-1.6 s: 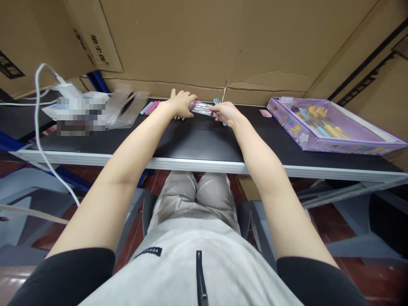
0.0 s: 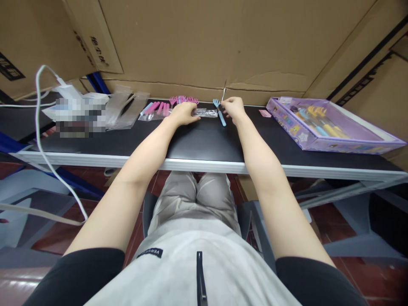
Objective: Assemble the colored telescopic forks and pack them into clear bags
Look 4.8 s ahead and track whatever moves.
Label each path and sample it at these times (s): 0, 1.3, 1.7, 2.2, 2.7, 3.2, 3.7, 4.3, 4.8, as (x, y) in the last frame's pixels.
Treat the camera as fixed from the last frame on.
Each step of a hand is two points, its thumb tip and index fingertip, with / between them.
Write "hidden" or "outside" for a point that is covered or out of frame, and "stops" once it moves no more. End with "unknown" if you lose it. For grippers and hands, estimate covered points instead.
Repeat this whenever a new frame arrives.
blue telescopic fork: (220, 113) (216, 110) (220, 111) (219, 111) (220, 112) (220, 112) (228, 105) (225, 111) (222, 111)
right hand: (221, 104)/(220, 105) (225, 117)/(225, 115) (230, 118)/(231, 114) (233, 119)/(231, 114) (235, 119)/(232, 118) (232, 118)/(229, 116) (238, 108)/(238, 106) (234, 111)/(236, 110) (227, 110)/(232, 109)

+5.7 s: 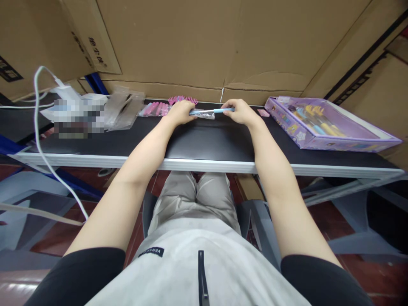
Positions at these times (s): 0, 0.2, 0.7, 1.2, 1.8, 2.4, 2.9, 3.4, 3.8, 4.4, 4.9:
clear plastic bag: (198, 115) (198, 115) (198, 114) (198, 115) (197, 112) (196, 112) (197, 113) (196, 114) (180, 111) (183, 107) (183, 108)
blue telescopic fork: (210, 111) (209, 111) (202, 112) (199, 113) (196, 111) (195, 112) (196, 113) (191, 114) (189, 111) stops
left hand: (193, 117)/(194, 115) (193, 117)/(194, 115) (194, 117)/(196, 116) (193, 116)/(195, 115) (193, 114)/(195, 113) (195, 115)/(195, 114) (198, 118)/(199, 115) (201, 118)/(204, 113) (200, 115)/(202, 109) (195, 115)/(193, 102) (190, 112)/(194, 108)
right hand: (221, 113)/(219, 111) (219, 114)/(216, 112) (213, 115)/(212, 113) (214, 116)/(213, 114) (215, 114)/(219, 109) (212, 113)/(220, 108) (216, 109)/(226, 104) (206, 111)/(218, 105) (207, 110)/(219, 105) (213, 106)/(225, 103) (211, 108)/(222, 105)

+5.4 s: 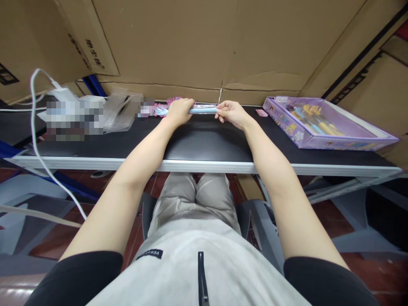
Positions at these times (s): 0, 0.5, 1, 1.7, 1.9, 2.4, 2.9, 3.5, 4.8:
clear plastic bag: (182, 110) (184, 112) (195, 117) (201, 119) (202, 120) (205, 114) (211, 117) (211, 118) (203, 119)
blue telescopic fork: (189, 110) (191, 113) (198, 118) (201, 120) (201, 120) (204, 115) (210, 117) (210, 118) (205, 116)
left hand: (188, 112)/(192, 110) (191, 116)/(195, 114) (199, 120)/(203, 118) (202, 120)/(205, 119) (204, 120)/(206, 119) (200, 120)/(208, 108) (199, 119)/(203, 112) (201, 117)/(200, 120) (194, 125)/(198, 120)
right hand: (210, 112)/(216, 108) (217, 106)/(220, 109) (207, 114)/(213, 118) (204, 123)/(207, 120) (200, 125)/(206, 124) (202, 118)/(209, 117) (213, 123)/(213, 114) (216, 123)/(213, 118) (219, 120)/(211, 119)

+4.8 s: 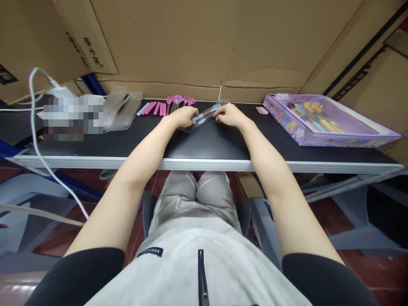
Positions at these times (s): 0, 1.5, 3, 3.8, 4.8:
clear plastic bag: (203, 117) (202, 115) (184, 115) (184, 116) (180, 116)
blue telescopic fork: (205, 114) (201, 115) (184, 115) (184, 116) (177, 115)
left hand: (194, 123)/(198, 118) (190, 122)/(199, 116) (172, 119)/(182, 114) (179, 119)/(182, 116) (193, 121)/(201, 113)
right hand: (219, 118)/(211, 117) (227, 111)/(223, 110) (225, 110)/(222, 110) (224, 112)/(221, 111) (225, 115)/(222, 113)

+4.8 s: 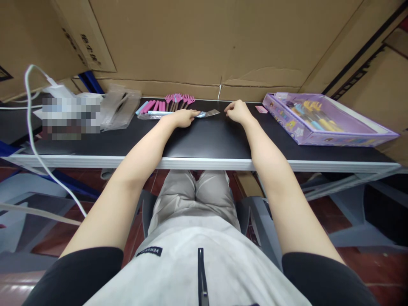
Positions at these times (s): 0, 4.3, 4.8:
small pink label card: (261, 109) (246, 102) (249, 102)
right hand: (225, 114)/(222, 112) (254, 100)/(248, 92) (253, 99)/(249, 96)

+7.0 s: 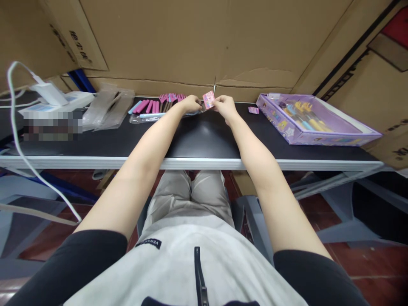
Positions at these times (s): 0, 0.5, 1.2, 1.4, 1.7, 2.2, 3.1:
clear plastic bag: (168, 116) (164, 121) stops

